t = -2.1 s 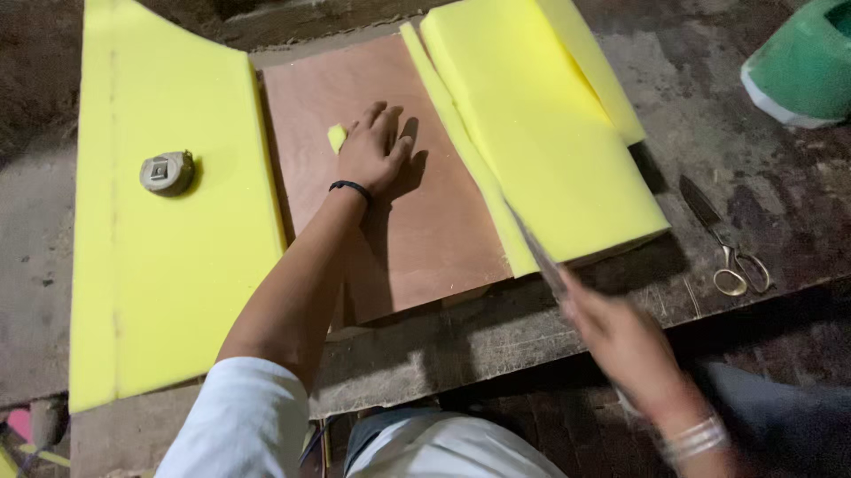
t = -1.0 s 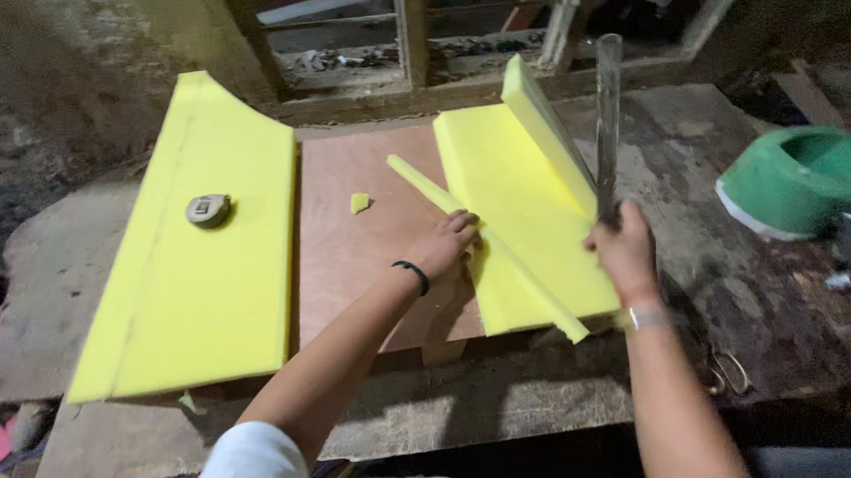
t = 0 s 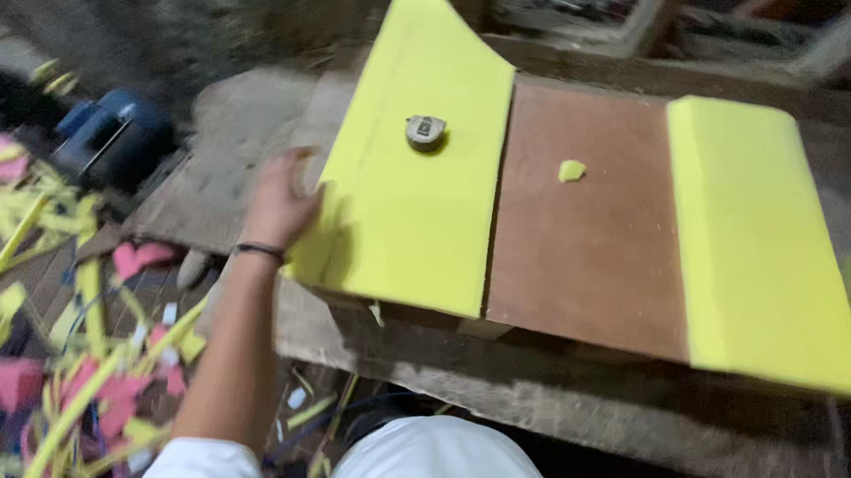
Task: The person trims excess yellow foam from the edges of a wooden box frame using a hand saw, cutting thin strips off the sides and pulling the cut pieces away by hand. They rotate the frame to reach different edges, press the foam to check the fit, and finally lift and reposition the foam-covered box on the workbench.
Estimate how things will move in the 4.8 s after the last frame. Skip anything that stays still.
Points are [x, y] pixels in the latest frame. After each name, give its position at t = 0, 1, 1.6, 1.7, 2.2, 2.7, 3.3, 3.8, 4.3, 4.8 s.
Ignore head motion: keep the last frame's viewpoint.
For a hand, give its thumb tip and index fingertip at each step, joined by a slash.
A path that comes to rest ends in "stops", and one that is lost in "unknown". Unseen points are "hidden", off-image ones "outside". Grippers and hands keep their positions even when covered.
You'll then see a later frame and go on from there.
hand saw blade: [703, 198] [103, 222] [414, 201] [383, 235] [303, 258] [371, 270] [417, 286] [487, 304] [552, 329] [581, 250]
tape measure: [425, 131] [223, 316] [270, 277] stops
rectangular yellow foam sheet: [597, 173] [215, 171] stops
short thin yellow foam strip: hidden hidden hidden hidden hidden [398, 295] [398, 295] [414, 306] [412, 343] [308, 385]
left hand: [318, 190]/[304, 156] [212, 316]/[204, 295] [296, 260]/[295, 246] [292, 263]/[299, 260] [244, 290]/[245, 288] [267, 318]/[263, 316] [354, 320]/[352, 280] [359, 311]/[359, 303] [340, 369]/[342, 361] [261, 381]/[266, 343]

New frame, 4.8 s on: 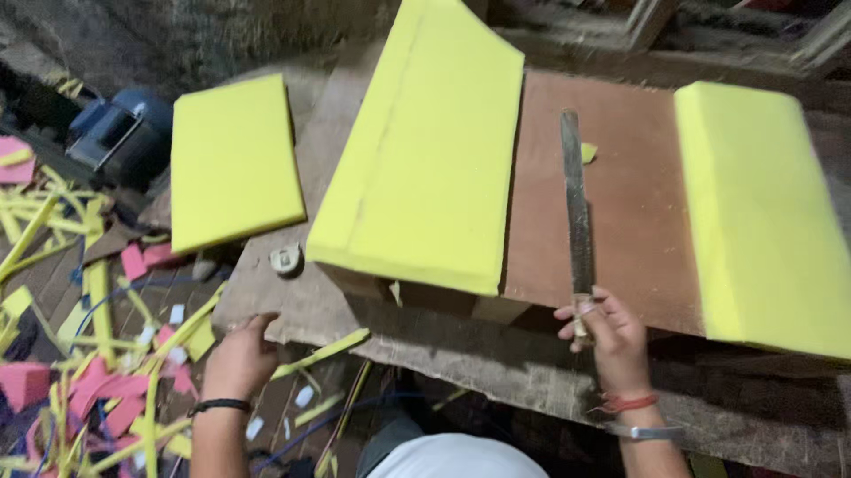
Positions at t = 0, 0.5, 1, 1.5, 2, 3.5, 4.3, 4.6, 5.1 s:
hand saw blade: [577, 219] [583, 206] [507, 69] [512, 70] [508, 63] [526, 148] [514, 178] [643, 219] outside
foam-covered wooden box frame: [572, 199] [572, 199] [572, 199] [572, 199] [572, 199] [572, 199] [572, 222] [625, 261] [681, 332]
left hand: [275, 349]/[280, 315] [463, 295]/[468, 287] [457, 154]/[444, 113] [461, 155]/[449, 114] [459, 154]/[448, 113] [456, 171]/[453, 129] [358, 230]/[359, 210] [428, 335]/[405, 309] outside
right hand: [594, 304]/[582, 294] [535, 291]/[558, 267] [508, 133]/[516, 104] [509, 121]/[515, 110] [507, 121]/[510, 118] [472, 228]/[497, 206] [493, 265]/[510, 238] [609, 316]/[626, 291] outside

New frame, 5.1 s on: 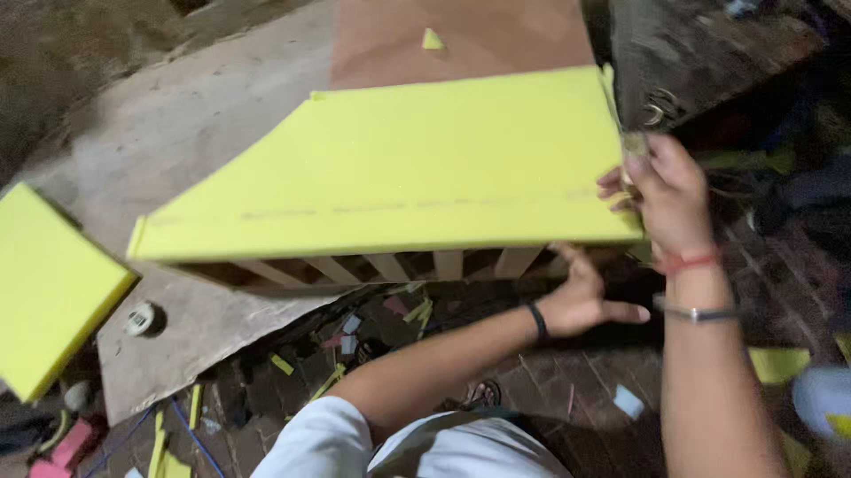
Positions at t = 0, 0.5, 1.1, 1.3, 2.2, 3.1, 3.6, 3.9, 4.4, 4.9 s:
hand saw blade: [620, 122] [679, 196] [726, 171] [604, 236] [551, 232] [625, 175] [539, 277] [566, 240] [463, 365] [426, 371]
foam-covered wooden box frame: [432, 113] [469, 110] [459, 109] [459, 109] [446, 103] [467, 122] [453, 124] [447, 139] [422, 166] [422, 166]
left hand: [643, 313]/[576, 241] [445, 232]/[443, 198] [435, 223]/[424, 176] [436, 221]/[423, 174] [258, 212]/[227, 223] [395, 286]/[356, 272] [399, 282]/[369, 268] [362, 343]/[367, 315] [359, 406]/[363, 369] [329, 432]/[338, 395]
right hand: [624, 157]/[617, 148] [631, 270]/[615, 271] [623, 244]/[604, 249] [559, 273]/[544, 277] [494, 283]/[484, 287] [580, 240]/[563, 253] [517, 314]/[504, 321] [512, 315]/[503, 328] [432, 414]/[417, 424] [387, 435]/[376, 446]

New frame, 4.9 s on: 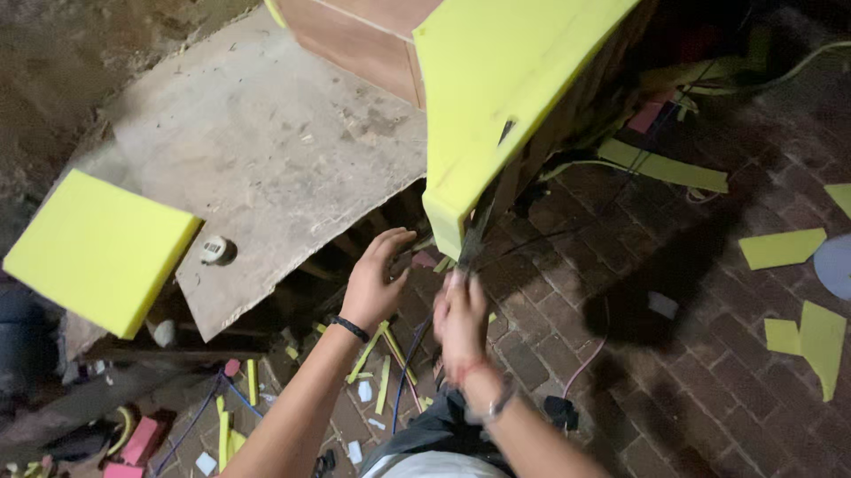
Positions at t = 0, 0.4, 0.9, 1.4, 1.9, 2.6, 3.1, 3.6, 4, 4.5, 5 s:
hand saw blade: [484, 199] [464, 204] [446, 189] [432, 169] [436, 190] [608, 177] [693, 167] outside outside outside [781, 64]
foam-covered wooden box frame: [445, 46] [445, 46] [445, 46] [445, 46] [445, 46] outside outside outside [461, 18] [461, 20] outside
left hand: [410, 271]/[413, 234] [397, 300]/[396, 273] [378, 277]/[376, 259] [410, 263]/[412, 251] [407, 252]/[409, 241] [480, 242]/[445, 186] [613, 217]/[629, 156] [509, 79]/[525, 53] [360, 42]/[346, 28] [411, 96]/[383, 82] [557, 65]/[562, 14]
right hand: [460, 264]/[453, 276] [441, 273]/[431, 284] [467, 294]/[459, 302] [506, 216]/[497, 230] [504, 235]/[498, 247] [620, 285]/[603, 280] [616, 259]/[612, 254] [634, 109]/[638, 108] [611, 43]/[613, 46] outside [673, 127]/[671, 123]

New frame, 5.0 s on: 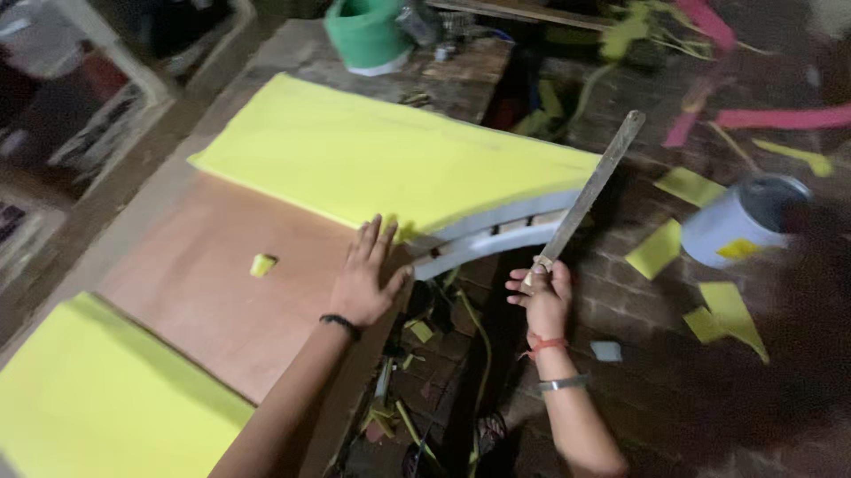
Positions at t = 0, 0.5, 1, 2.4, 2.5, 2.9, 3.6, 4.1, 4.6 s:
hand saw blade: [589, 193] [596, 181] [572, 193] [502, 224] [528, 183] [507, 185] [438, 243] [425, 202] [418, 215]
left hand: [407, 273]/[386, 225] [398, 259]/[389, 223] [388, 261]/[382, 224] [393, 258]/[387, 221] [394, 258]/[388, 221] [394, 256]/[390, 221] [377, 261]/[384, 216] [365, 253]/[354, 210] [380, 247]/[369, 215]
right hand: [537, 268]/[532, 262] [558, 251]/[551, 251] [534, 261]/[529, 261] [467, 275]/[462, 276] [475, 258]/[469, 260] [454, 266]/[448, 271] [412, 290]/[409, 287] [399, 295]/[403, 292] [409, 305]/[403, 306]

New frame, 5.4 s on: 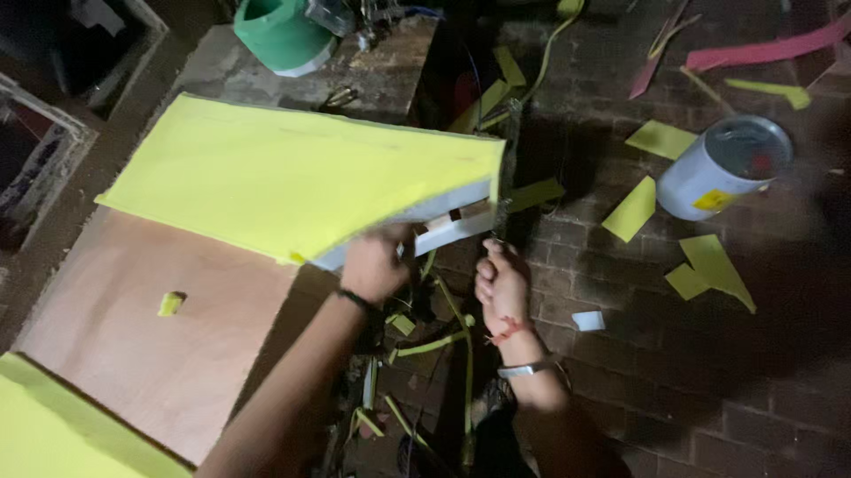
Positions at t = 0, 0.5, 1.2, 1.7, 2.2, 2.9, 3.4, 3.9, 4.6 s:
hand saw blade: [507, 173] [492, 180] [476, 187] [552, 190] [322, 178] [134, 179] hidden hidden [149, 425]
small yellow foam scrap: [170, 304] [170, 304] [170, 304] [170, 304] [170, 304] hidden hidden outside hidden
left hand: [403, 248]/[414, 226] [429, 207]/[408, 153] [424, 202]/[408, 148] [422, 220]/[402, 167] [286, 260]/[274, 239] [171, 250]/[152, 249] [114, 314]/[120, 308] outside outside
right hand: [494, 249]/[486, 248] [472, 244]/[467, 244] [467, 254]/[453, 253] [544, 266]/[534, 266] [387, 236]/[380, 242] [188, 187]/[173, 174] [133, 216]/[126, 221] [130, 338]/[129, 344] [230, 380]/[230, 384]

